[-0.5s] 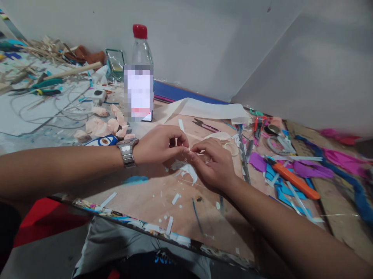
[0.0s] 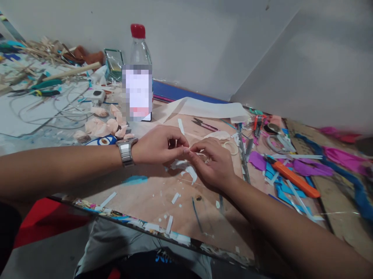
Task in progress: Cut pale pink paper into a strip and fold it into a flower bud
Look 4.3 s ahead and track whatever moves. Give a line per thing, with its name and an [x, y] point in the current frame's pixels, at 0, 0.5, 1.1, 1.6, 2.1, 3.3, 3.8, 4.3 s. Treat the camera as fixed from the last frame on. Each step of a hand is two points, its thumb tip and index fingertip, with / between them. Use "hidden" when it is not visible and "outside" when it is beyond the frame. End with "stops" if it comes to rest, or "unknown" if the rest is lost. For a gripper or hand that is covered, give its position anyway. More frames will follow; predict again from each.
pale pink paper strip: [190, 150] [190, 151] [192, 152] [192, 153] [193, 155] [192, 159] [192, 160] [191, 162]
left hand: [191, 151]/[187, 152] [192, 151]/[188, 153] [190, 152]/[186, 153] [191, 152]/[186, 154] [192, 152]/[184, 157] [189, 157]/[182, 160] [187, 159]/[181, 161] [186, 161]/[180, 163]
right hand: [188, 153]/[191, 153] [188, 153]/[190, 152] [188, 153]/[191, 153] [188, 152]/[192, 153] [187, 153]/[191, 154] [185, 159]/[190, 159] [185, 160]/[187, 161] [184, 162]/[187, 163]

